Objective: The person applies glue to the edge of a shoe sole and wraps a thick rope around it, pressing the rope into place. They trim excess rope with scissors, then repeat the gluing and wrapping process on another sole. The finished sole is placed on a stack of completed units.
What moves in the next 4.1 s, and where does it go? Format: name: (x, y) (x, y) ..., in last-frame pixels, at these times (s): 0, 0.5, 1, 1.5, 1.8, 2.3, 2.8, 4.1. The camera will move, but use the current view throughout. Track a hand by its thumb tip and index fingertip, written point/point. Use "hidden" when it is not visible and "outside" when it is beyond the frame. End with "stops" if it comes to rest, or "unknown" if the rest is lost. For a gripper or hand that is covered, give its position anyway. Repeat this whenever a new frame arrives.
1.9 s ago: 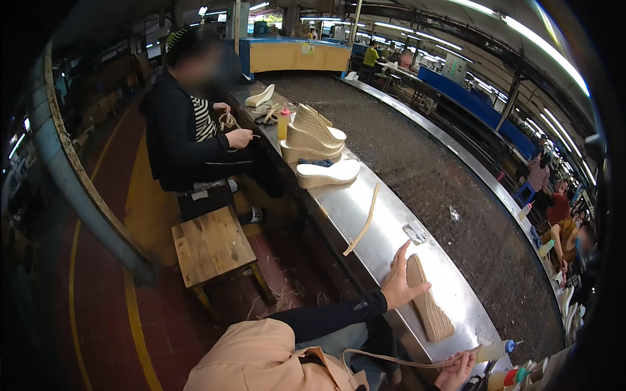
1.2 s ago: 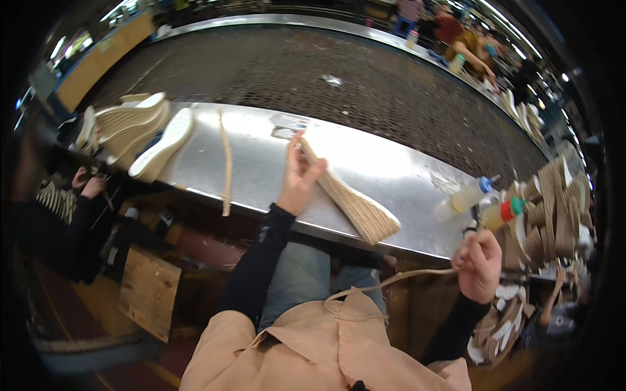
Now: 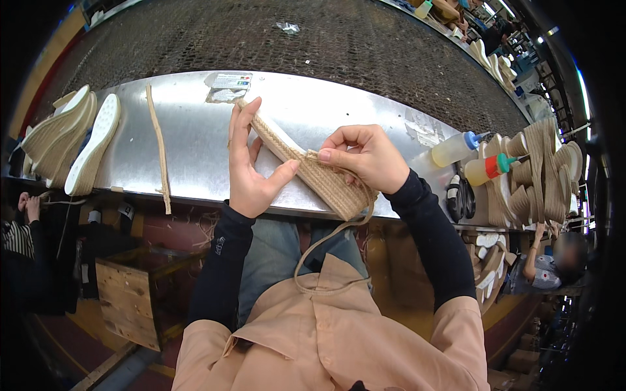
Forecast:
long braided jute rope: (337, 229) (337, 230) (339, 231) (339, 231) (339, 231) (343, 230) (346, 228) (354, 227)
left hand: (290, 165)/(257, 101) (289, 165)/(257, 100) (290, 162)/(257, 99) (291, 161)/(259, 97) (291, 160)/(260, 94) (292, 158)/(263, 90) (312, 158)/(266, 92) (321, 153)/(261, 88)
right hand: (319, 154)/(324, 157) (316, 155)/(323, 158) (313, 156)/(322, 159) (313, 156)/(319, 159) (313, 156)/(320, 158) (325, 162)/(331, 162) (324, 158)/(331, 162) (343, 167)/(346, 171)

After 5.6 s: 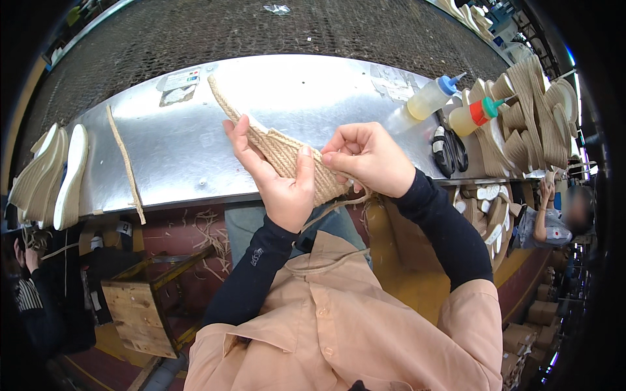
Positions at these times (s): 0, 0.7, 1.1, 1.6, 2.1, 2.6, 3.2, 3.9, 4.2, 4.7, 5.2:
jute-wrapped wedge sole: (277, 150) (280, 149) (279, 148) (282, 149) (282, 150) (281, 147) (286, 148) (283, 145) (290, 144) (282, 134) (357, 173)
long braided jute rope: (352, 201) (369, 213) (349, 198) (368, 210) (355, 208) (347, 202) (354, 207) (345, 203) (343, 207) (344, 216) (435, 213)
left hand: (304, 151)/(241, 117) (304, 147)/(241, 112) (305, 148)/(243, 113) (320, 158)/(253, 118) (318, 157)/(264, 117) (337, 171)/(269, 118) (334, 170)/(258, 117) (331, 169)/(258, 118) (308, 172)/(247, 122) (309, 186)/(359, 160) (347, 233)/(388, 141)
right hand: (323, 159)/(327, 162) (336, 165)/(342, 166) (338, 166)/(342, 168) (345, 174)/(353, 179) (350, 184)/(352, 187) (344, 180)/(356, 188) (356, 193)/(352, 192) (346, 189)/(348, 191) (345, 186)/(345, 185) (349, 180)/(346, 178) (422, 157)/(412, 156)

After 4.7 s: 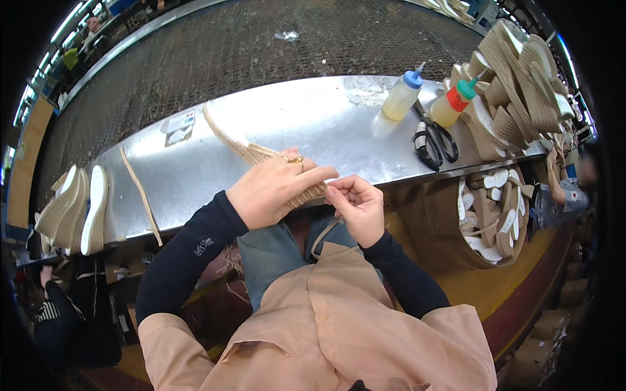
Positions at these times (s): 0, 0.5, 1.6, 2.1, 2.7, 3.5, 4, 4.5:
jute-wrapped wedge sole: (262, 158) (295, 180) (207, 136) (197, 147) (196, 149) (197, 148) (200, 147) (203, 149)
long braided jute rope: (331, 223) (376, 203) (294, 166) (293, 179) (268, 181) (286, 197) (281, 193) (285, 199)
left hand: (294, 200)/(333, 170) (303, 231)/(312, 149) (195, 145)/(194, 73) (181, 123)/(165, 83) (183, 124)/(166, 84) (181, 121)/(168, 81) (186, 122)/(169, 83) (191, 122)/(173, 81)
right hand: (329, 189)/(328, 188) (344, 155)/(343, 156) (228, 75)/(237, 89) (215, 106)/(222, 112) (215, 112)/(224, 120) (231, 135)/(238, 138) (244, 146)/(251, 155) (248, 157)/(258, 161)

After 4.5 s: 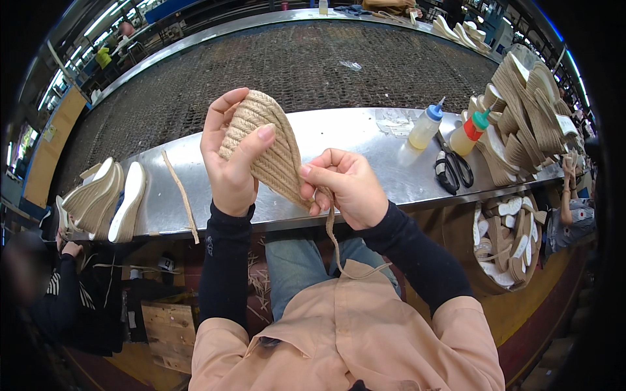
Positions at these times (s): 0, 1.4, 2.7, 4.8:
jute-wrapped wedge sole: (271, 153) (279, 145) (286, 154) (282, 153)
long braided jute rope: (331, 205) (341, 192) (342, 208) (345, 226)
left hand: (267, 129)/(248, 93) (274, 113)/(254, 85) (281, 128)/(265, 88) (274, 123)/(260, 89)
right hand: (304, 166)/(310, 172) (340, 175)/(337, 173) (317, 175)/(328, 195) (328, 199)/(336, 207)

